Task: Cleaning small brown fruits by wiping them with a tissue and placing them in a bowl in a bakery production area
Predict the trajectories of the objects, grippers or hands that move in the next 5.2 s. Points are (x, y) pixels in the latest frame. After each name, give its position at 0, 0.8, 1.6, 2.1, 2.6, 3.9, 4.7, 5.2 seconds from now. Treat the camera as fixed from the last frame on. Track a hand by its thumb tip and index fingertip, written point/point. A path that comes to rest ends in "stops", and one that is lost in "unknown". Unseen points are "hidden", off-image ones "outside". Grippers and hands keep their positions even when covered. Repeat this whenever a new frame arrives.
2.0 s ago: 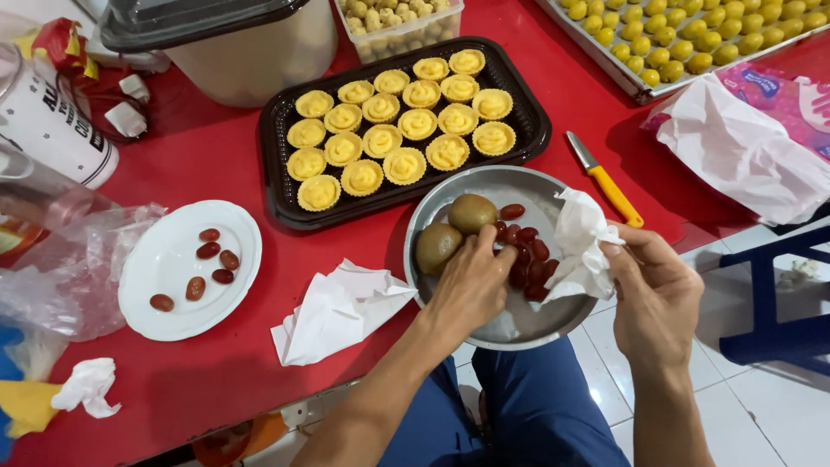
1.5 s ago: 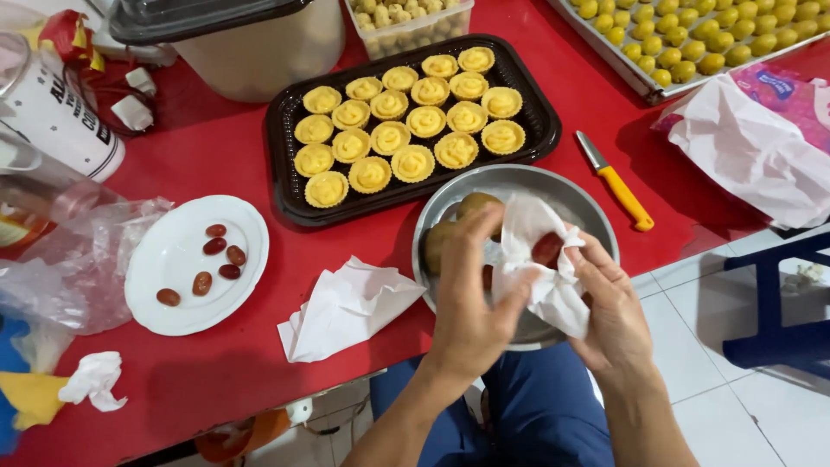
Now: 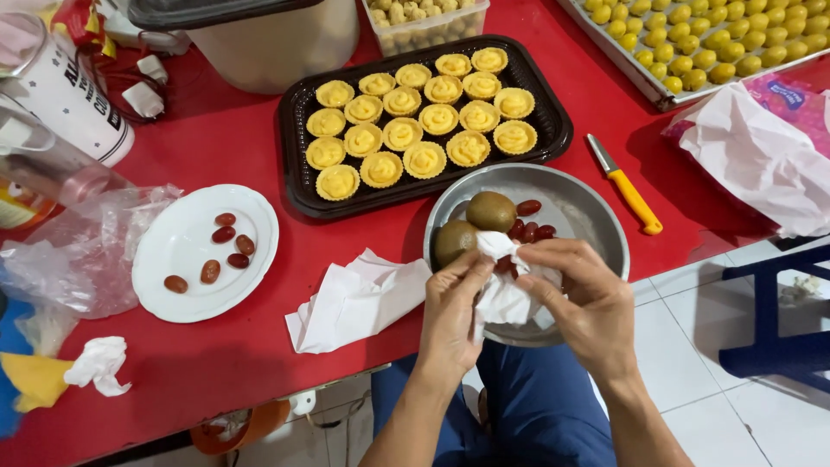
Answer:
crumpled white tissue: (501, 285) (526, 269) (508, 272) (537, 251) (555, 254) (662, 272) (564, 266) (541, 261)
small reddish-brown oval fruit: (506, 266) hidden hidden (540, 246) (521, 274) (216, 247) stops
small reddish-brown oval fruit: hidden hidden hidden (509, 272) (501, 287) (211, 270) stops
left hand: (496, 262)/(500, 247) (507, 265)/(507, 244) (498, 254)/(506, 235) (502, 257)/(513, 244) (507, 260)/(521, 261) (451, 276)/(484, 257) (564, 285)/(542, 215) (552, 281)/(545, 252)
right hand: (516, 278)/(523, 252) (531, 271)/(530, 243) (519, 272)/(513, 249) (578, 247)/(592, 208) (602, 240)/(603, 208) (689, 233)/(713, 216) (579, 258)/(585, 242) (557, 266)/(555, 249)

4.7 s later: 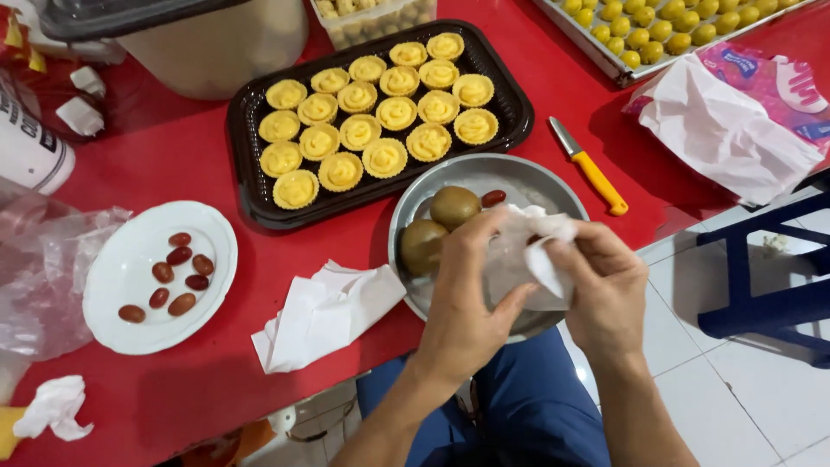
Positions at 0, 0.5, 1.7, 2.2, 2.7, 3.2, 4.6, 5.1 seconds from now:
crumpled white tissue: (529, 257) (505, 255) (488, 256) (488, 249) (490, 251) (485, 241) (515, 250) (505, 256)
left hand: (529, 278)/(500, 209) (517, 275)/(508, 245) (499, 263)/(498, 245) (488, 262)/(482, 224) (488, 262)/(480, 233) (473, 254)/(473, 230) (341, 234)/(336, 217) (139, 269)/(144, 253)
right hand: (545, 246)/(550, 229) (522, 258)/(518, 241) (504, 274)/(500, 269) (496, 267)/(496, 254) (495, 253)/(489, 246) (489, 255)/(483, 244) (531, 247)/(526, 227) (518, 272)/(510, 253)

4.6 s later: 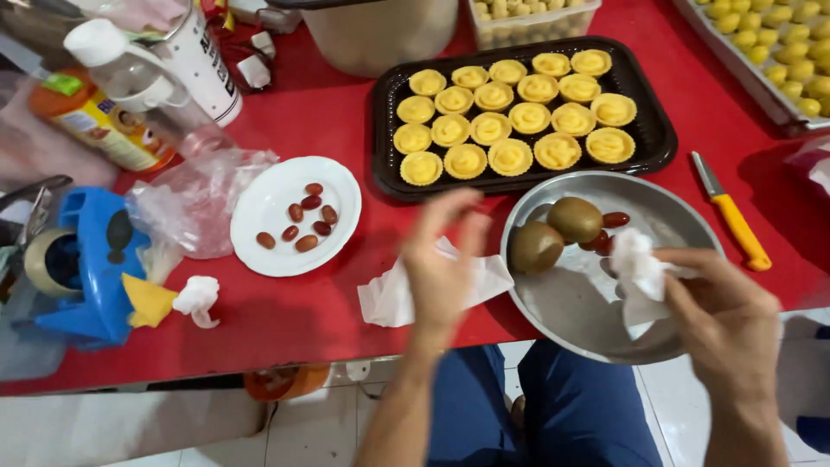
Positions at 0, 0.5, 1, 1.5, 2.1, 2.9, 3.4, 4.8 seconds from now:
crumpled white tissue: (637, 275) (617, 280) (609, 288) (629, 288) (631, 281) (621, 280) hidden hidden
white tissue sheet: (821, 175) (821, 175) (821, 175) (821, 175) (821, 175) outside (656, 234) (627, 279)
pink tissue pack: (812, 169) (812, 169) (812, 169) (812, 169) (812, 169) outside outside outside
small reddish-brown oval fruit: hidden (276, 198) (294, 202) stops
left hand: (473, 215)/(473, 198) (269, 207)/(277, 194) (397, 191)/(402, 173) (597, 307)/(617, 298) (599, 327)/(629, 298) (576, 310)/(622, 288) (580, 317)/(603, 292) (580, 303)/(600, 280)
right hand: (657, 276)/(655, 255) (628, 299)/(624, 278) (632, 308)/(613, 291) (649, 323)/(636, 303) (680, 278)/(673, 255) outside (655, 242)/(655, 228) (616, 274)/(607, 246)

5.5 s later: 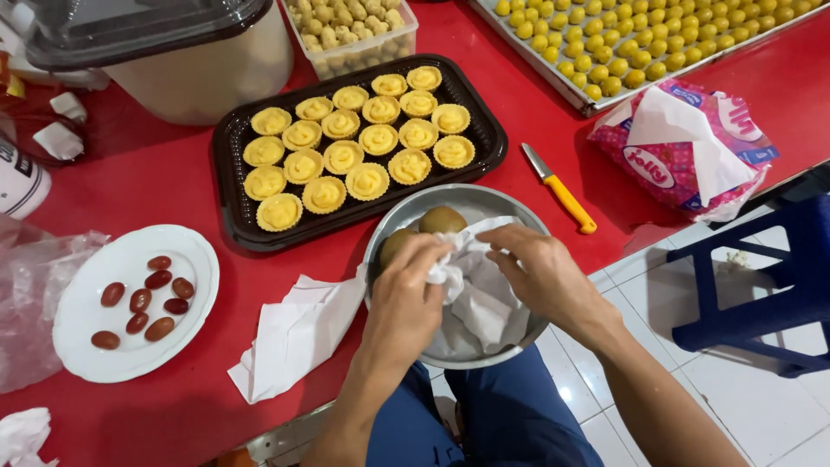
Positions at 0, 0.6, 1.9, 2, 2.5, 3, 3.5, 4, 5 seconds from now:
crumpled white tissue: (445, 270) (463, 271) (447, 266) (447, 265) (435, 260) (426, 256) (423, 261) (418, 266) (265, 368)
white tissue sheet: (488, 292) (491, 310) (478, 294) stops
small reddish-brown oval fruit: hidden hidden (459, 250) (460, 248) (459, 265) (458, 266) (450, 276) (443, 282) (171, 304)
small reddish-brown oval fruit: hidden hidden hidden hidden hidden (436, 253) (436, 256) (434, 261) (253, 358)
left hand: (434, 284)/(454, 251) (482, 274)/(483, 250) (456, 265)/(447, 244) (456, 269)/(448, 245) (449, 275)/(438, 243) (441, 269)/(427, 232) (447, 276)/(429, 240) (432, 281)/(422, 246) (270, 371)/(260, 342)
right hand: (492, 262)/(475, 238) (468, 281)/(466, 247) (470, 268)/(470, 262) (474, 266)/(474, 257) (463, 272)/(459, 255) (461, 278)/(459, 255) (453, 287)/(446, 260) (449, 292)/(440, 270) (211, 266)/(193, 259)

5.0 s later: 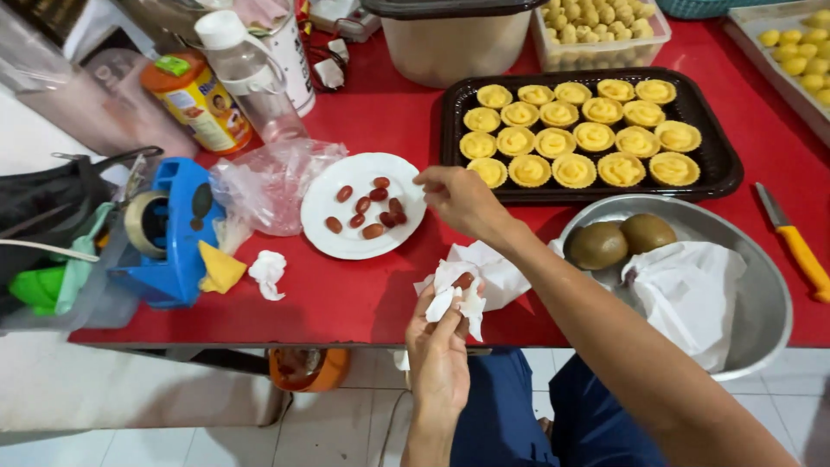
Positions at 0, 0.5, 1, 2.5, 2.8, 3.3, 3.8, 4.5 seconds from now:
crumpled white tissue: (454, 296) (569, 289) (673, 289) (653, 279) (582, 270) (426, 285) (474, 287) (665, 271)
white tissue sheet: (685, 296) (685, 296) (685, 296) (685, 296) (685, 296) (685, 296) (685, 296) (688, 321)
small reddish-brown oval fruit: (463, 280) (590, 275) (693, 282) hidden hidden (433, 206) (402, 217) (402, 217)
left hand: (462, 299)/(453, 274) (579, 290)/(572, 268) (678, 296)/(675, 266) (645, 290)/(670, 253) (566, 278)/(581, 235) (422, 288)/(419, 269) (456, 285)/(451, 261) (644, 282)/(672, 265)
right hand: (430, 199)/(415, 189) (611, 278)/(603, 262) (723, 288)/(711, 268) (670, 281)/(677, 252) (593, 263)/(600, 238) (440, 210)/(438, 198) (505, 277)/(492, 258) (667, 293)/(673, 278)

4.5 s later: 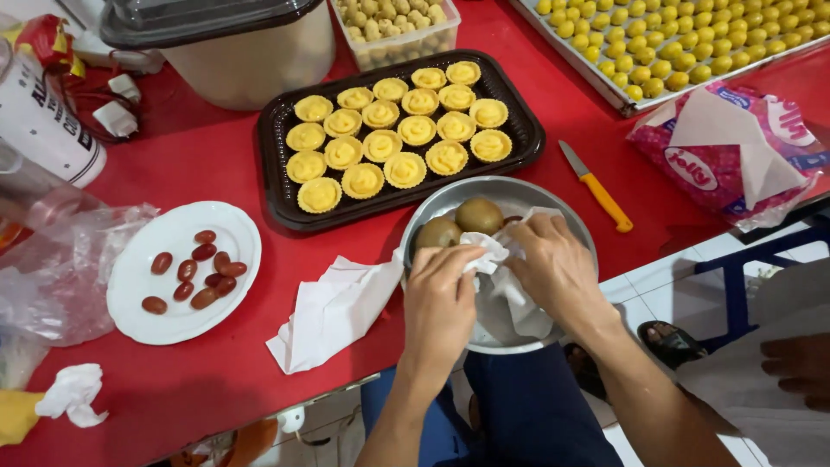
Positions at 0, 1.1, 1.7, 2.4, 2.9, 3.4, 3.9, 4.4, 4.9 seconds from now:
white tissue sheet: (524, 285) (497, 264) (503, 253) (518, 260) (515, 289) (492, 297) (496, 282) (501, 279) (507, 279)
left hand: (469, 269)/(484, 248) (462, 300)/(473, 255) (480, 292)/(487, 267) (496, 267)/(500, 249) (490, 301)/(499, 283) (467, 298)/(475, 280) (467, 279)/(473, 262) (474, 284)/(477, 270) (484, 289)/(483, 264)
right hand: (507, 262)/(507, 247) (496, 284)/(488, 281) (513, 270)/(511, 276) (520, 240)/(519, 238) (520, 284)/(523, 283) (498, 301)/(494, 291) (493, 268)/(492, 270) (497, 273)/(491, 264) (504, 295)/(496, 265)

